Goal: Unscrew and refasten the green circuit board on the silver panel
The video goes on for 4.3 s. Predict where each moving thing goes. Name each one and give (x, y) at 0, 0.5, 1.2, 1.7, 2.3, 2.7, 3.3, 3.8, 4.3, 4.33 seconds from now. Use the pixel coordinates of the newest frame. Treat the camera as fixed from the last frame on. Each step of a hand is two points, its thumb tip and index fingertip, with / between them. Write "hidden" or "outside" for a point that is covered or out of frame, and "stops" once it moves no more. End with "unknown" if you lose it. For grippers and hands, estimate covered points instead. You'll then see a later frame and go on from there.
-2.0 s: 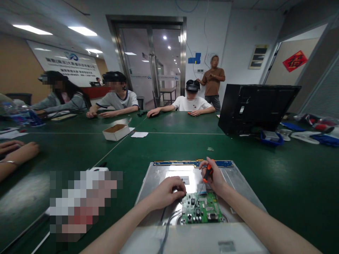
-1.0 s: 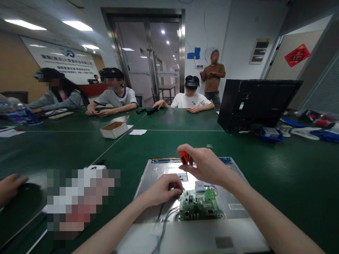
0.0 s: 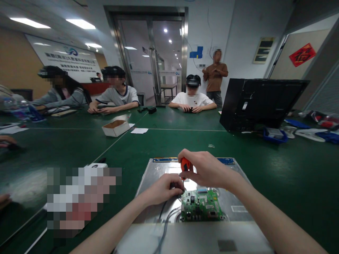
right hand: (182, 175)/(179, 164) (181, 176)/(178, 167) (185, 179)/(183, 172) (186, 176)/(185, 171) (187, 177)/(186, 170) (188, 174)/(185, 170) (191, 175)/(186, 170) (191, 176)/(185, 169) (187, 174)/(187, 168) (188, 175)/(187, 168)

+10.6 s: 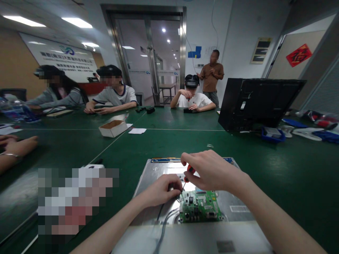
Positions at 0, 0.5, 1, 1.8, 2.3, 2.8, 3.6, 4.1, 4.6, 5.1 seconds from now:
right hand: (188, 173)/(185, 168) (190, 175)/(184, 169) (190, 177)/(183, 169) (183, 176)/(185, 169) (184, 176)/(185, 171) (182, 175)/(184, 171) (184, 179)/(180, 172) (178, 176)/(185, 172) (178, 169)/(183, 170) (180, 174)/(182, 170)

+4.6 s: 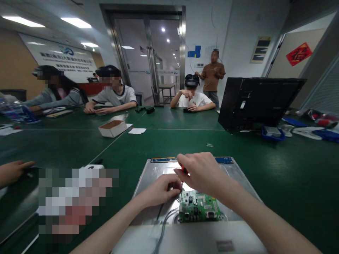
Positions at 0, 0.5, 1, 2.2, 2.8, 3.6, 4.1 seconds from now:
right hand: (178, 169)/(183, 169) (180, 174)/(182, 170) (183, 177)/(177, 171) (183, 176)/(176, 165) (184, 175)/(181, 169) (177, 174)/(182, 169) (178, 175)/(181, 170)

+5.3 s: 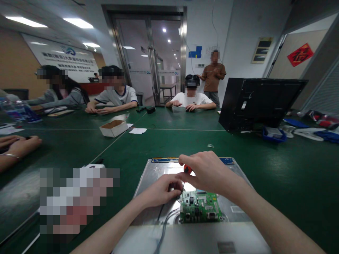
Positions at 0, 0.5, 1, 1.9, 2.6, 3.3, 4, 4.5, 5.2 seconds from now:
right hand: (179, 175)/(184, 170) (180, 174)/(185, 170) (181, 175)/(185, 171) (182, 179)/(181, 170) (186, 174)/(184, 170) (185, 179)/(181, 171) (184, 175)/(183, 171) stops

